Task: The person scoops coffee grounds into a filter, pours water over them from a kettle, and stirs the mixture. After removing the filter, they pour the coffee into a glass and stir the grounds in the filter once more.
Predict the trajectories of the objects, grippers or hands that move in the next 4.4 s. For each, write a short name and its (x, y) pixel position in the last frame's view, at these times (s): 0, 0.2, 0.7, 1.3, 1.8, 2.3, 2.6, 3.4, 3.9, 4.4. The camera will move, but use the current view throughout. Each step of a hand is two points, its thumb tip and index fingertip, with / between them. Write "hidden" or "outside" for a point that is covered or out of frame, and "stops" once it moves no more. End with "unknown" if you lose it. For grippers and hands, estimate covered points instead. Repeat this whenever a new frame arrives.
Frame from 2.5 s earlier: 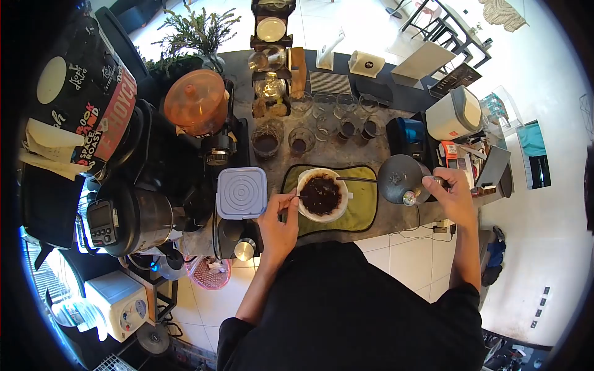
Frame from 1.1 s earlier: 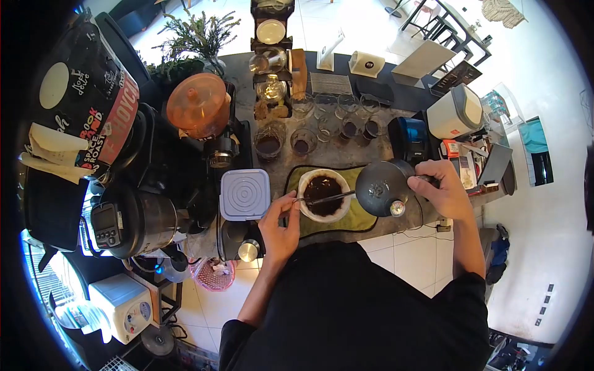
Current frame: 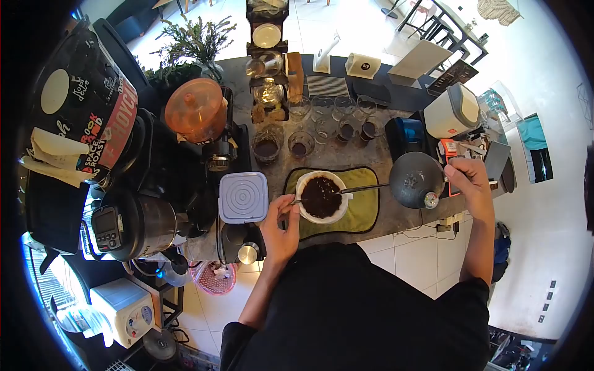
black gooseneck kettle: (416, 181) (427, 177) (444, 175) (390, 203) (384, 197) (371, 195) stops
small clear drinking glass: (301, 145) (301, 145) (301, 145) (301, 145) (301, 145) (301, 145) (301, 145) (309, 139) (371, 132) (377, 124)
left hand: (295, 207)/(289, 196) (293, 207)/(288, 196) (291, 209)/(287, 196) (301, 222)/(290, 199) (307, 221)/(295, 202) stops
right hand: (445, 168)/(449, 183) (458, 165)/(460, 176) (473, 166)/(468, 162) (422, 198)/(419, 196) (408, 203)/(408, 211) (392, 197)/(391, 204) (357, 147)/(363, 132) (309, 156)/(311, 128) (361, 146)/(371, 117) (371, 136)/(378, 112)

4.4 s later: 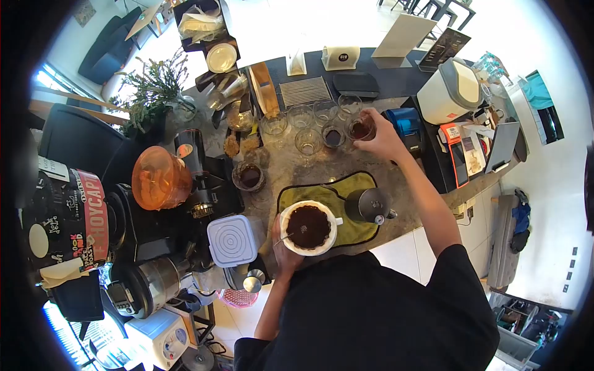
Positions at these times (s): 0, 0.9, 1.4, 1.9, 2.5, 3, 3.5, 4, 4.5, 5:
thin metal spoon: (286, 238) (286, 238) (286, 238) (286, 238) (286, 238) (305, 228) (324, 217) (317, 205) (313, 209) (317, 220)
small clear drinking glass: (361, 128) (344, 124) (346, 122) (283, 156) stops
right hand: (356, 144)/(361, 113) (350, 138)/(337, 114) (341, 137)/(352, 104) (292, 172)/(276, 144) (294, 173)/(281, 141) (288, 248)/(284, 239) (319, 228)/(319, 223) (320, 217)/(317, 210) (319, 223)/(318, 214) (319, 225)/(323, 219)

